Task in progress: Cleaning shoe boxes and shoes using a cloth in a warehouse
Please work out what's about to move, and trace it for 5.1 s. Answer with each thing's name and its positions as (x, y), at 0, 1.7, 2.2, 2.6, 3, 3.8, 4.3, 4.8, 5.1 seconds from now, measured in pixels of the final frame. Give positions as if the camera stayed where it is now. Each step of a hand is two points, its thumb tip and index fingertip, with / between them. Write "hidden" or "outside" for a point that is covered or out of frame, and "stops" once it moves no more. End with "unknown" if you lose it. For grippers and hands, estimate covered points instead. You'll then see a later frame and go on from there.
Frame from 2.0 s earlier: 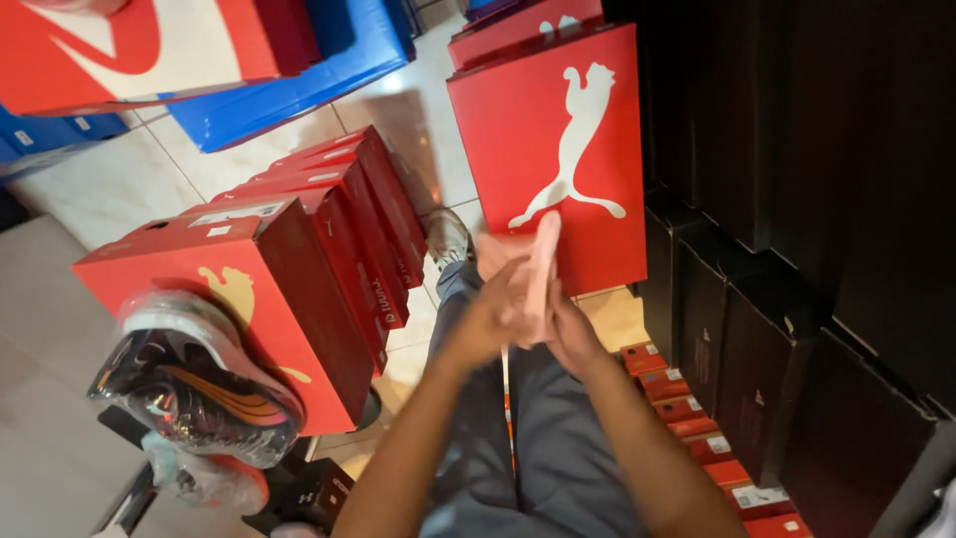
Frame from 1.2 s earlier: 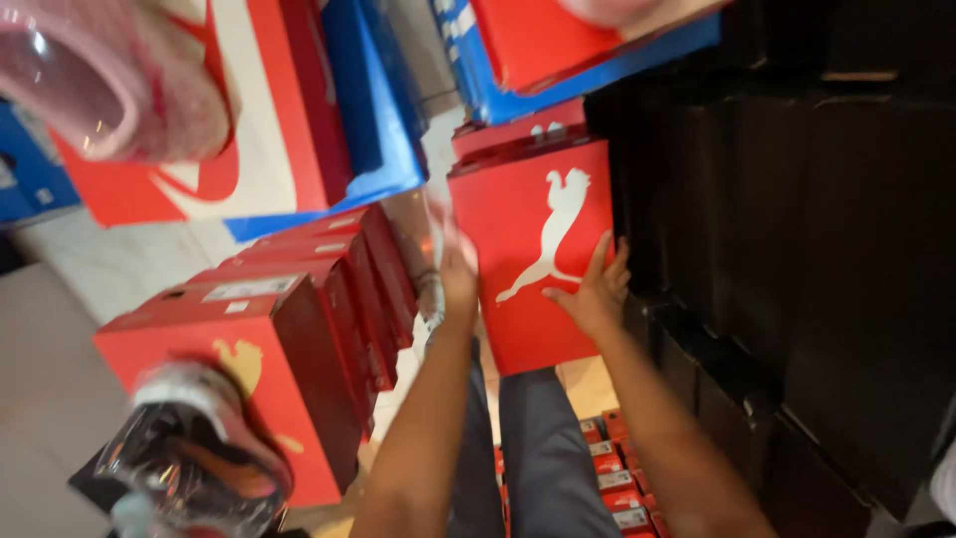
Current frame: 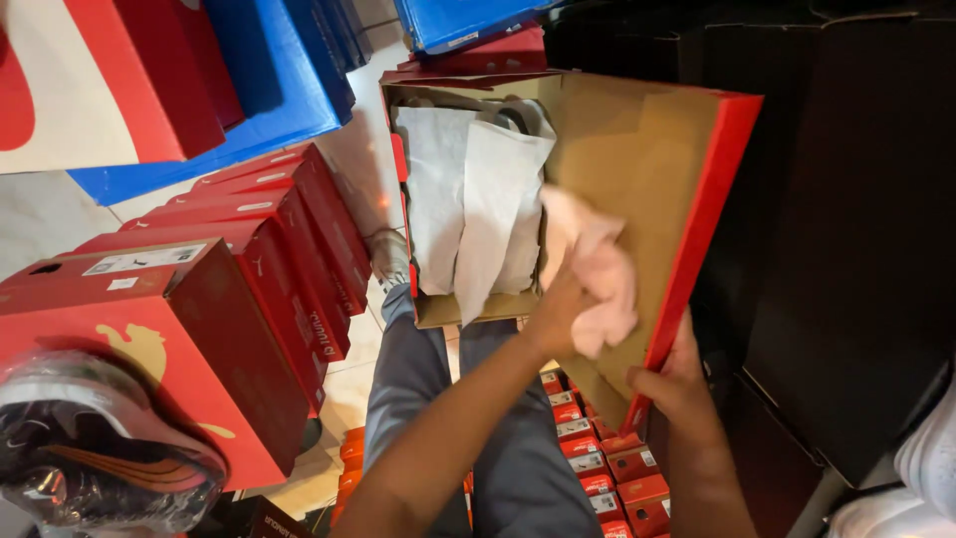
pink cloth: (595, 272) (404, 266) (417, 239) (446, 170) (418, 229) outside outside outside outside
red Puma shoe box: (545, 217) (493, 202) (492, 173) (517, 192) (500, 237) outside outside outside outside
left hand: (598, 286)/(591, 243) (387, 252)/(390, 244) (412, 229)/(375, 191) (459, 134)/(428, 94) (448, 216)/(414, 181) unknown
right hand: (623, 371)/(652, 288) (526, 356)/(587, 273) (434, 270)/(451, 209) (558, 297)/(579, 298) (544, 315)/(529, 297) outside outside outside outside

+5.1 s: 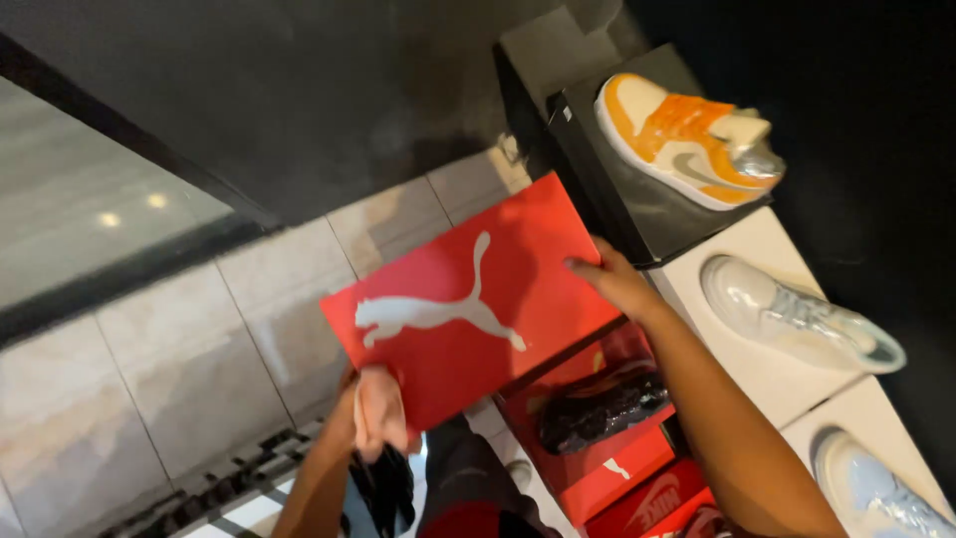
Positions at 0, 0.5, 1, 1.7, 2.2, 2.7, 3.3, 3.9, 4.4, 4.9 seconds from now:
pink cloth: (379, 409) (428, 343) (464, 357) (475, 347) (443, 317) (484, 372) outside outside outside outside
red Puma shoe box: (471, 303) (480, 278) (507, 300) (526, 304) (507, 288) (503, 307) (503, 307) hidden hidden hidden
left hand: (376, 427)/(382, 433) (425, 318)/(424, 310) (464, 342)/(449, 326) (478, 333)/(460, 312) (424, 309)/(426, 305) (454, 389)/(469, 370) outside outside outside outside
right hand: (565, 246)/(574, 224) (533, 256)/(553, 252) (536, 279)/(553, 273) (573, 298)/(586, 284) (491, 287)/(511, 284) (462, 383)/(469, 364) outside outside outside outside

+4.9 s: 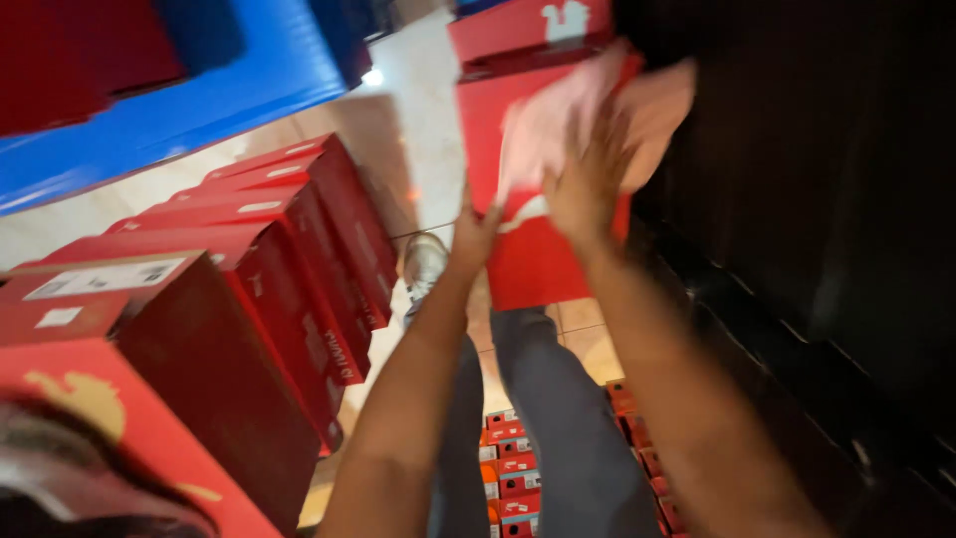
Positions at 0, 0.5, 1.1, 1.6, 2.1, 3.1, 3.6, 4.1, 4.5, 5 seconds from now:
pink cloth: (595, 123) (588, 53) (611, 137) (609, 226) outside outside (383, 410) (329, 434) (328, 417) outside
red Puma shoe box: (545, 182) (543, 191) (553, 180) (544, 224) (544, 493) (327, 497) (282, 387) (200, 420) (219, 399) (85, 482)
black plastic-wrapped sneaker: (90, 481) (90, 481) (90, 481) (90, 481) (90, 481) (48, 467) hidden hidden hidden hidden
left hand: (503, 188)/(475, 162) (501, 193)/(470, 172) (500, 175)/(468, 156) (493, 268)/(475, 224) outside/(336, 478) outside unknown
right hand: (546, 167)/(574, 110) (551, 71)/(566, 32) (589, 162)/(636, 140) (580, 248)/(625, 219) outside outside (375, 458)/(395, 382) (314, 492)/(302, 419) (322, 466)/(322, 404) outside

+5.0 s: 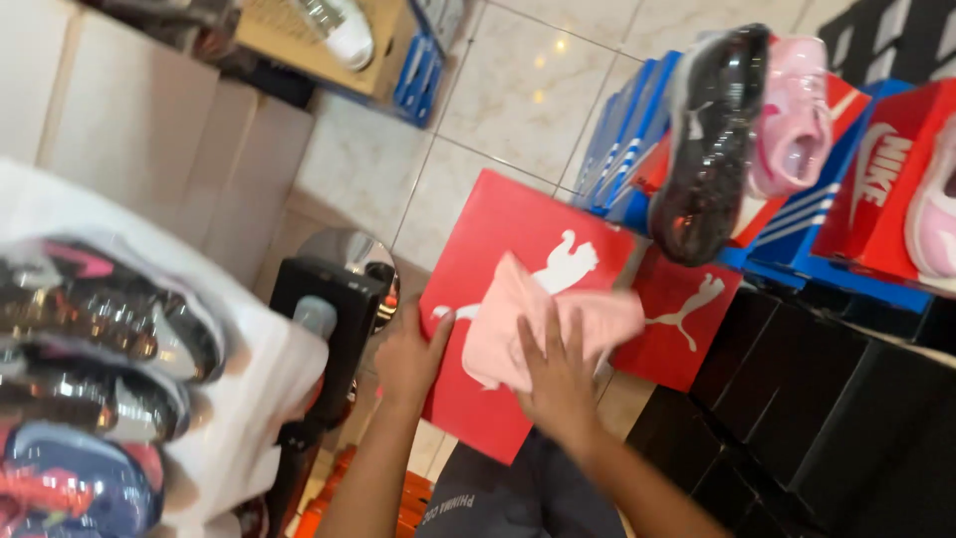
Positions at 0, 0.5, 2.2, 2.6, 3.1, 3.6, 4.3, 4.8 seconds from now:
pink cloth: (538, 326) (489, 352) (428, 315) (439, 200) (569, 204) (524, 364) (603, 468) outside
red Puma shoe box: (523, 306) (498, 297) (487, 333) (473, 330) (471, 314) (481, 293) (451, 315) (438, 462)
left hand: (451, 318)/(420, 301) (438, 305)/(419, 288) (419, 405)/(410, 396) (397, 396)/(391, 390) (404, 389)/(395, 382) (411, 378)/(392, 373) (392, 408)/(343, 388) outside/(401, 511)
right hand: (516, 383)/(521, 316) (476, 407)/(464, 357) (465, 355)/(423, 330) (421, 219)/(438, 175) (573, 240)/(592, 218) (510, 350)/(520, 345) (597, 506)/(600, 495) outside

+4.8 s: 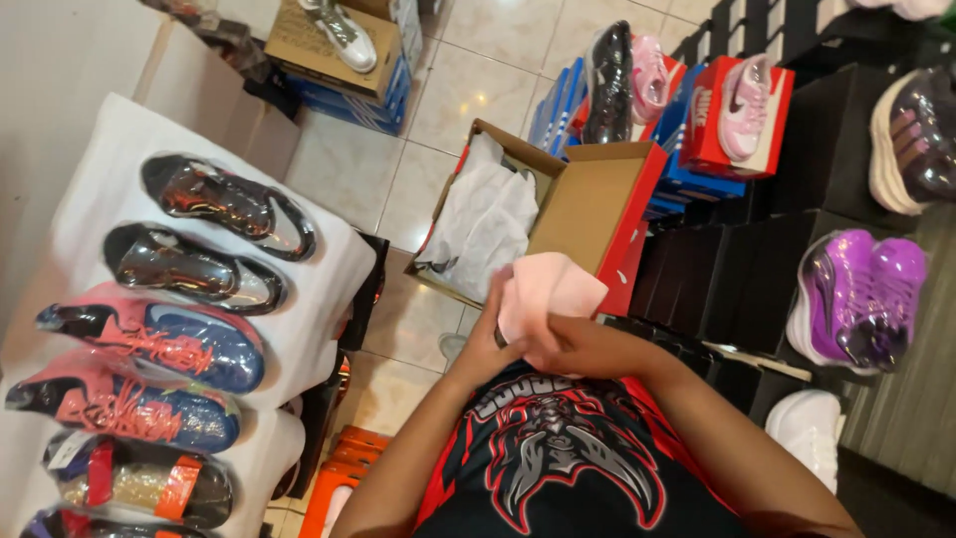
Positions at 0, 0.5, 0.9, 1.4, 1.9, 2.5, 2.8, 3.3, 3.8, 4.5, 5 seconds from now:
pink cloth: (547, 294) (556, 277) (564, 214) (578, 190) (568, 302) (388, 275) (433, 286) (425, 265) (405, 205) (520, 303) (692, 529)
red Puma shoe box: (523, 224) (523, 226) (532, 236) (540, 218) (534, 223) (496, 195) (496, 206) (495, 224) (490, 249) (602, 427) outside
left hand: (525, 341)/(496, 277) (568, 291)/(570, 263) (576, 213)/(565, 187) (593, 197)/(581, 173) (573, 323)/(584, 309) (357, 255)/(367, 269) (439, 243)/(418, 210) (459, 222)/(441, 221) (449, 195)/(445, 164) (583, 314)/(569, 312) outside
right hand: (542, 356)/(541, 343) (583, 252)/(612, 227) (627, 278)/(637, 260) (629, 277)/(630, 253) (628, 279)/(630, 254) (520, 238)/(527, 209) (499, 294)/(486, 254) (518, 266)/(529, 273) (527, 282)/(546, 296) (669, 515)/(652, 511) outside

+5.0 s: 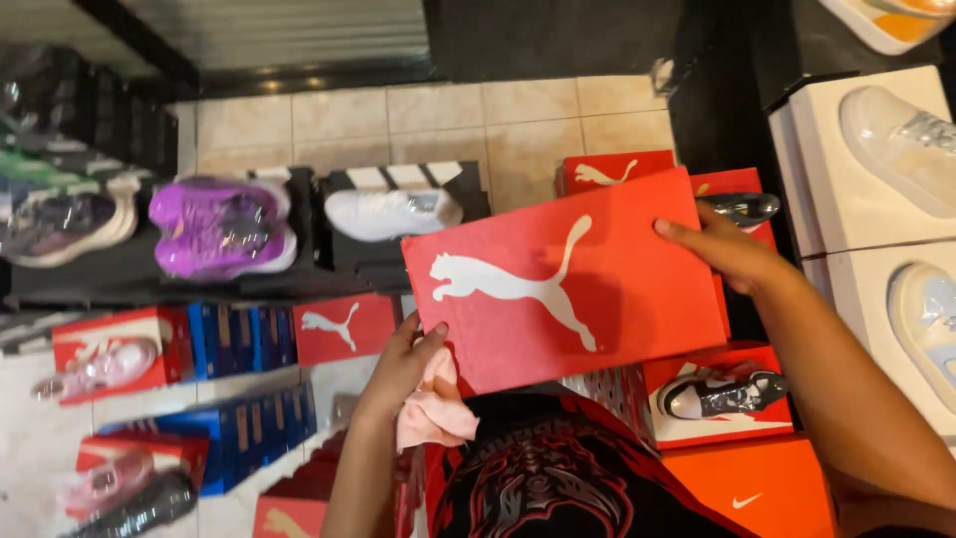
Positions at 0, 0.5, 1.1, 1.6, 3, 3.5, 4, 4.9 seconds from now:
pink cloth: (433, 407) (468, 153) (541, 153) (565, 229) (553, 172) (550, 159) (542, 57) (431, 277)
red Puma shoe box: (565, 279) (613, 18) (612, 102) (625, 191) (641, 200) (626, 150) (639, 150) (639, 150)
left hand: (446, 324)/(438, 306) (488, 76)/(490, 77) (562, 126)/(551, 126) (574, 207)/(571, 201) (555, 136)/(555, 151) (550, 124)/(548, 134) (523, 36)/(519, 34) (424, 292)/(400, 275)
right hand: (650, 221)/(667, 210) outside (661, 71)/(654, 80) (672, 152)/(681, 169) (721, 174)/(720, 180) unknown

